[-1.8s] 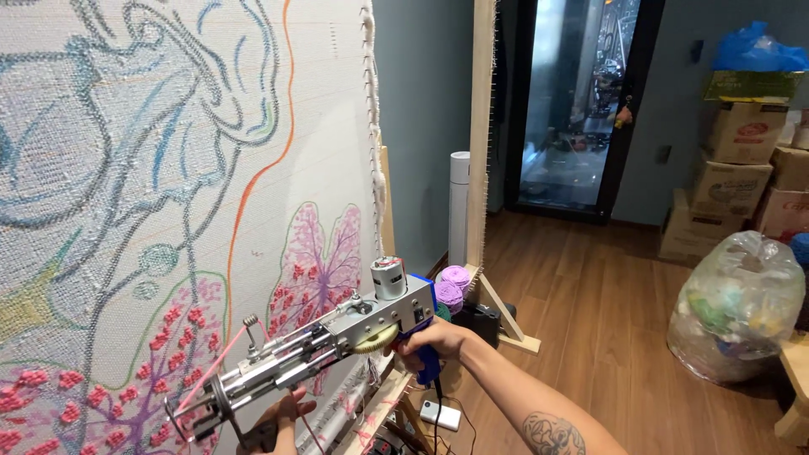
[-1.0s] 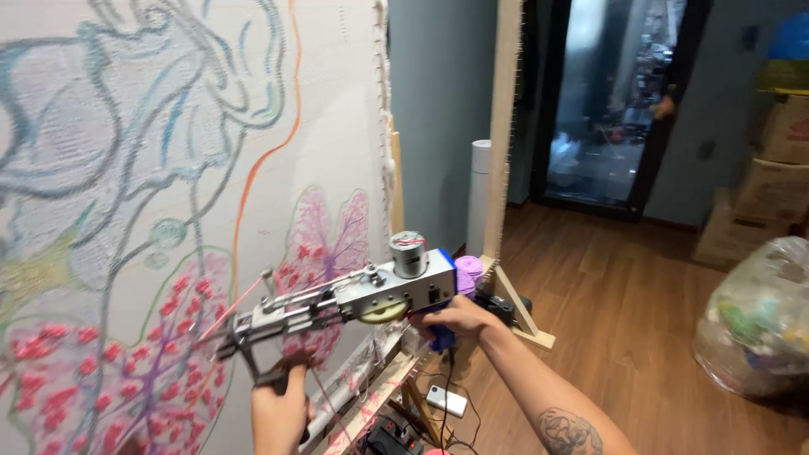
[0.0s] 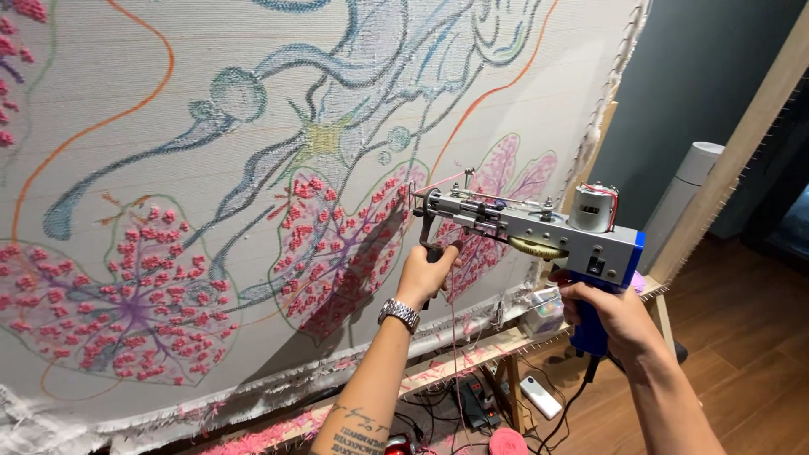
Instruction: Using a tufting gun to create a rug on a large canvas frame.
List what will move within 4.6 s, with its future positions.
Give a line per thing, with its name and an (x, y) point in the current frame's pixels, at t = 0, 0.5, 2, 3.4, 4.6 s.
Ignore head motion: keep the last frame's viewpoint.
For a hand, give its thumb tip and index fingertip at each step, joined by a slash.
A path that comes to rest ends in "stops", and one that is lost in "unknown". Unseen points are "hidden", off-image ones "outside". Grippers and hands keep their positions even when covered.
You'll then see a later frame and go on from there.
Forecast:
silver and blue tufting gun: (546, 234) (529, 228) (517, 233) (520, 234) (502, 223)
pink yarn strand: (453, 316) (448, 312) (467, 304) (461, 308) (463, 283)
left hand: (456, 248)/(456, 268) (445, 242)/(446, 256) (439, 249)/(452, 225) (466, 255)/(466, 256) (454, 225)/(455, 226)
right hand: (566, 290)/(560, 283) (551, 284)/(544, 278) (539, 294)/(540, 288) (545, 292)/(546, 288) (517, 283)/(513, 276)

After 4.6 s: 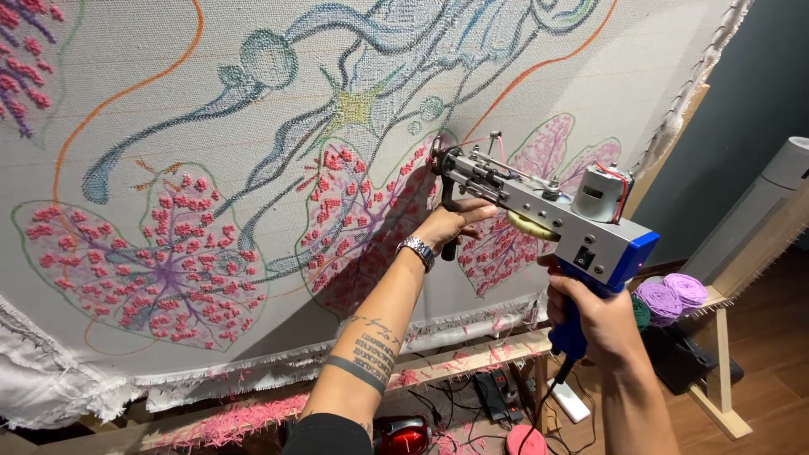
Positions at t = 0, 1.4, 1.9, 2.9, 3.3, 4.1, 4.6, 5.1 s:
silver and blue tufting gun: (544, 211) (598, 279) (594, 269) (599, 236) (547, 163) (496, 217) (487, 222) (512, 229)
pink yarn strand: (493, 272) (540, 296) (528, 320) (512, 317) (495, 303) (492, 308) (490, 312) (420, 320)
left hand: (490, 208)/(491, 210) (406, 187)/(403, 189) (511, 278)/(520, 267) (497, 254)/(516, 255) (434, 206)/(451, 200) (409, 243)/(426, 241) (399, 249)/(416, 245) (414, 253)/(422, 245)
right hand: (554, 280)/(551, 272) (615, 352)/(613, 336) (641, 343)/(620, 320) (693, 303)/(612, 269) (532, 388)/(549, 399) unknown

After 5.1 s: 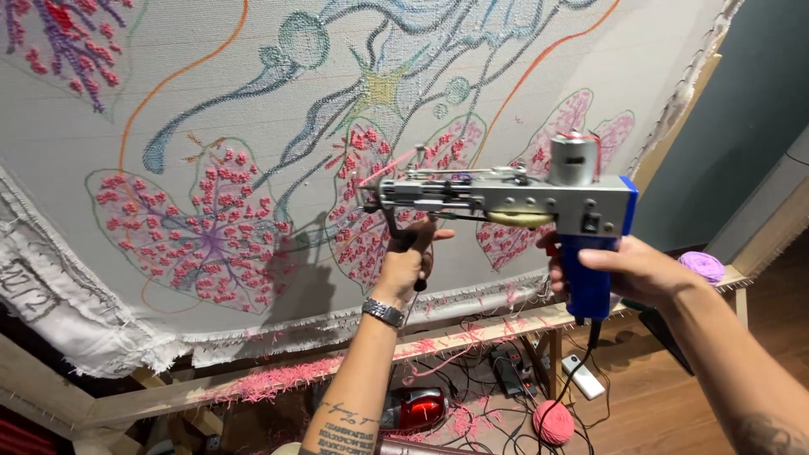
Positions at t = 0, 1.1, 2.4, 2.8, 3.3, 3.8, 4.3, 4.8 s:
silver and blue tufting gun: (521, 201) (599, 233) (531, 200) (539, 201) (555, 201) (553, 191) (566, 196) (625, 226)
pink yarn strand: (432, 291) (484, 285) (468, 264) (474, 268) (480, 264) (475, 257) (472, 258) (509, 272)
left hand: (427, 227)/(435, 221) (500, 234)/(500, 235) (468, 191)/(465, 207) (475, 192)/(475, 204) (482, 195)/(481, 209) (480, 186)/(481, 201) (486, 192)/(491, 188) (534, 218)/(541, 224)
right hand: (600, 269)/(542, 247) (620, 298)/(612, 290) (538, 263)/(548, 248) (551, 261)/(552, 256) (569, 261)/(565, 253) (567, 252)/(563, 245) (582, 259)/(579, 245) (641, 296)/(634, 274)

